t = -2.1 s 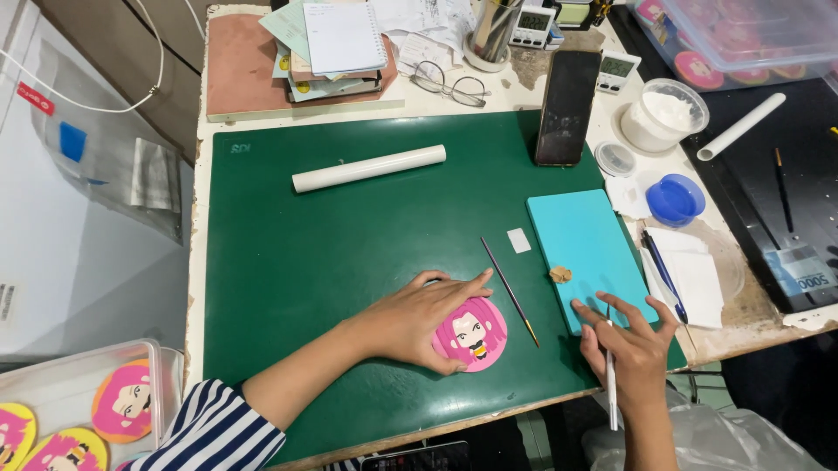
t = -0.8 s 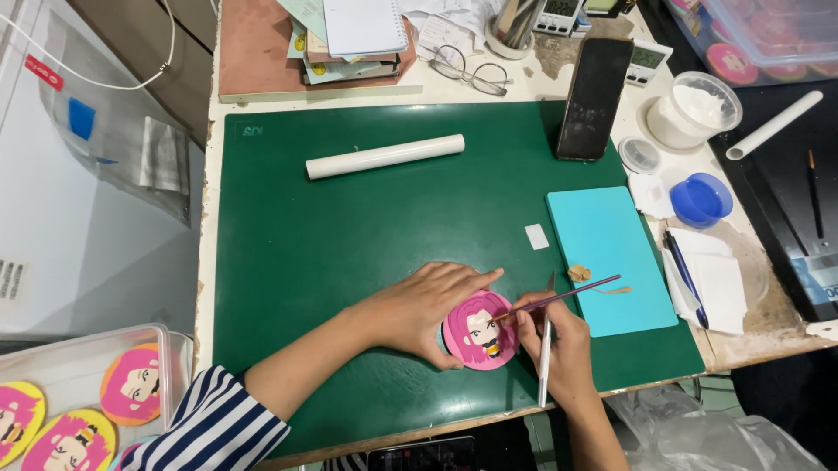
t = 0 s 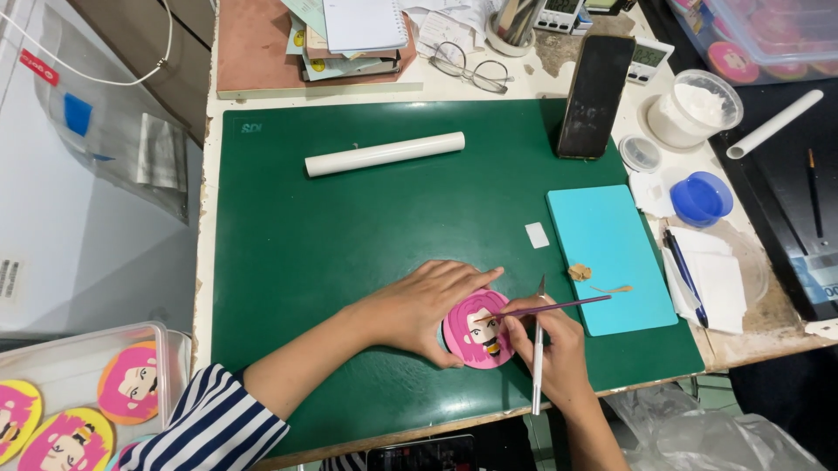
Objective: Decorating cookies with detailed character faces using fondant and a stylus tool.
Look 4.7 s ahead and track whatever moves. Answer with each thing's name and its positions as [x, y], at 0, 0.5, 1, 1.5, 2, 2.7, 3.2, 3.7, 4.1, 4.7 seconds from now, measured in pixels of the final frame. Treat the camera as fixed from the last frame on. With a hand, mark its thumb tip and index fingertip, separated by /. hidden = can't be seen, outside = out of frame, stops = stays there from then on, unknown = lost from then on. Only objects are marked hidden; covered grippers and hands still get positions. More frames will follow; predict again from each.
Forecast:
white-handled craft knife: [538, 349] [537, 350] [566, 340] [635, 357] [627, 362] [627, 348] [632, 346] [627, 356] [648, 361] [630, 356]
thin purple paintbrush: [546, 307] [541, 309] [540, 276] [538, 289] stops
right hand: [508, 317]/[506, 328] [505, 320]/[506, 328] [553, 309]/[564, 316] [614, 320]/[617, 333] [607, 312]/[599, 317] [604, 309]/[596, 305] [617, 303]/[610, 311] [615, 313]/[602, 297] [626, 318]/[614, 318] [597, 322]/[616, 336]

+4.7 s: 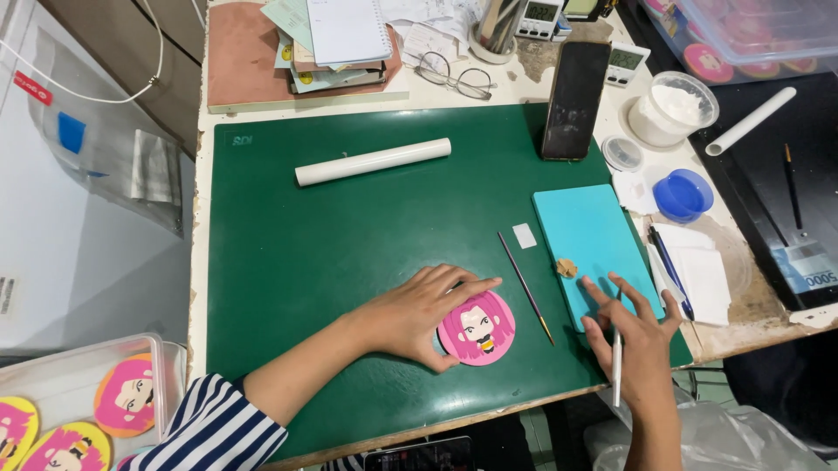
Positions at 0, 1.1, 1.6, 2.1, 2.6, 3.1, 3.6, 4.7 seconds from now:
white-handled craft knife: [617, 349] [619, 342] [631, 342] [642, 321] [640, 355] [638, 351] [639, 349] [630, 370]
thin tan fondant strip: hidden hidden [602, 303] [617, 293] [615, 294] stops
right hand: [584, 317]/[603, 330] [599, 307]/[607, 325] [605, 322]/[621, 329] [638, 308]/[644, 314] [616, 316]/[624, 339] [618, 314]/[605, 316] [617, 311]/[622, 312] [612, 335]/[614, 334]

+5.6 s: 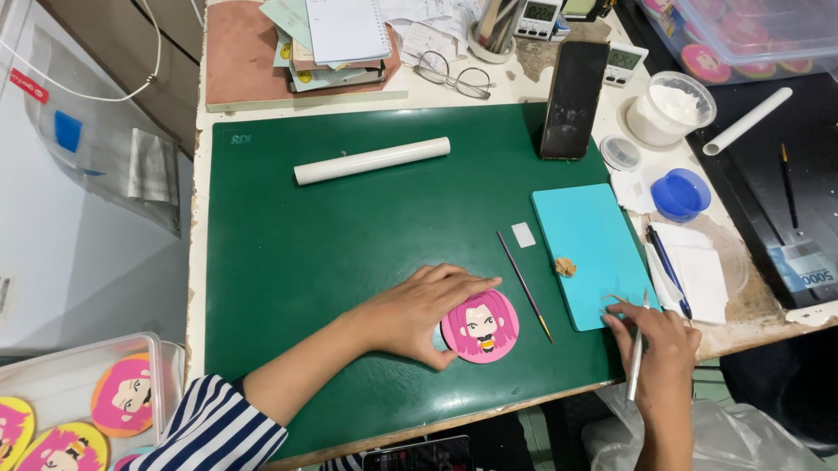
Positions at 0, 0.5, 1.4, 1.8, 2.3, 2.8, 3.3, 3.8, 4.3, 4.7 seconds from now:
white-handled craft knife: [638, 347] [596, 344] [525, 334] [529, 337] [534, 339] [666, 356] [637, 334] [613, 348] [612, 356] [612, 348]
thin tan fondant strip: [622, 300] [621, 300] [620, 301] [620, 301] [620, 301] [620, 301] hidden hidden hidden [604, 296]
left hand: [455, 361]/[496, 284] [462, 347]/[487, 292] [460, 345]/[479, 320] [460, 345]/[479, 324] [460, 345]/[481, 324] [465, 343]/[482, 318] [467, 335]/[489, 317] [465, 332]/[490, 311] [467, 336]/[485, 311] [461, 351]/[483, 314]
right hand: [606, 321]/[610, 313] [558, 317]/[560, 310] [498, 314]/[513, 327] [498, 310]/[502, 321] [509, 309]/[505, 318] [662, 320]/[632, 320] [615, 303]/[634, 321] [605, 316]/[601, 325] [593, 318]/[601, 338] [608, 320]/[617, 317]

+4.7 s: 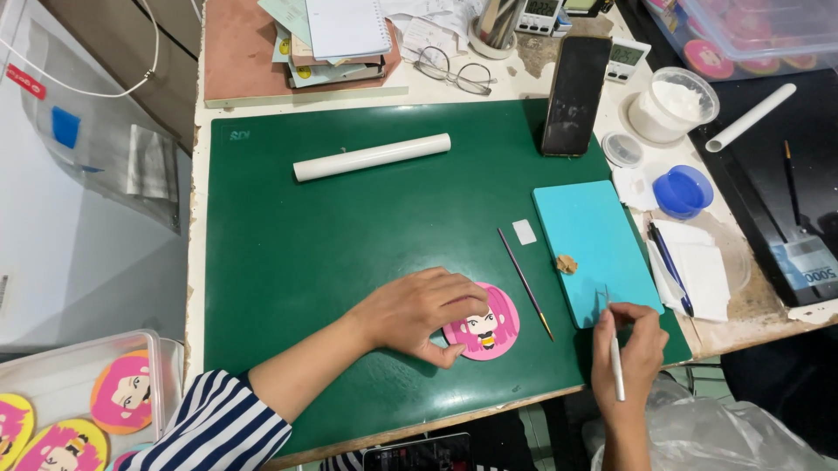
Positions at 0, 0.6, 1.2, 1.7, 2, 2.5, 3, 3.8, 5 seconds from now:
white-handled craft knife: [614, 345] [648, 361] [622, 316] [641, 350] [635, 358] [621, 362] [642, 370] [638, 340] [507, 328]
thin tan fondant strip: [606, 293] [630, 321] [616, 305] [603, 292] stops
left hand: [462, 348]/[484, 312] [464, 342]/[482, 310] [465, 339]/[483, 310] [466, 336]/[483, 309] [465, 335]/[481, 308] [465, 337]/[482, 308] [466, 335]/[481, 308] [464, 325]/[478, 307] [445, 317]/[451, 322]
right hand: [609, 317]/[618, 314] [616, 330]/[647, 353] [614, 308]/[619, 319] [620, 318]/[609, 314] [601, 320]/[610, 325] [593, 323]/[607, 336] [621, 341]/[603, 334] [605, 307]/[634, 333] [478, 316]/[506, 324]

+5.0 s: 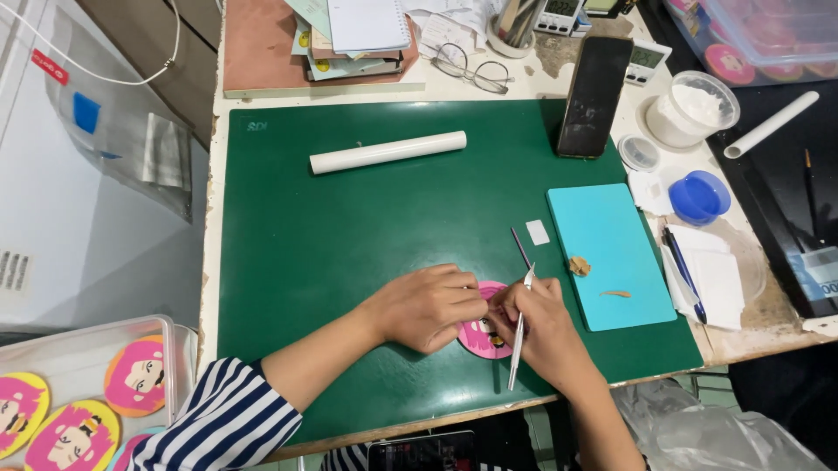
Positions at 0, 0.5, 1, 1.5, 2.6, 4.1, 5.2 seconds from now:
white-handled craft knife: [520, 327] [522, 333] [528, 339] [571, 363] [524, 372] [550, 378] [629, 392]
left hand: [457, 314]/[464, 319] [460, 316]/[463, 320] [461, 317]/[471, 319] [462, 316]/[473, 317] [465, 317]/[473, 319] [470, 312]/[498, 303] [559, 313]/[560, 233]
right hand: [490, 314]/[519, 323] [493, 317]/[520, 327] [501, 320]/[525, 335] [555, 331]/[541, 311] [500, 342]/[500, 346] [525, 342]/[523, 343] [647, 367]/[628, 351]

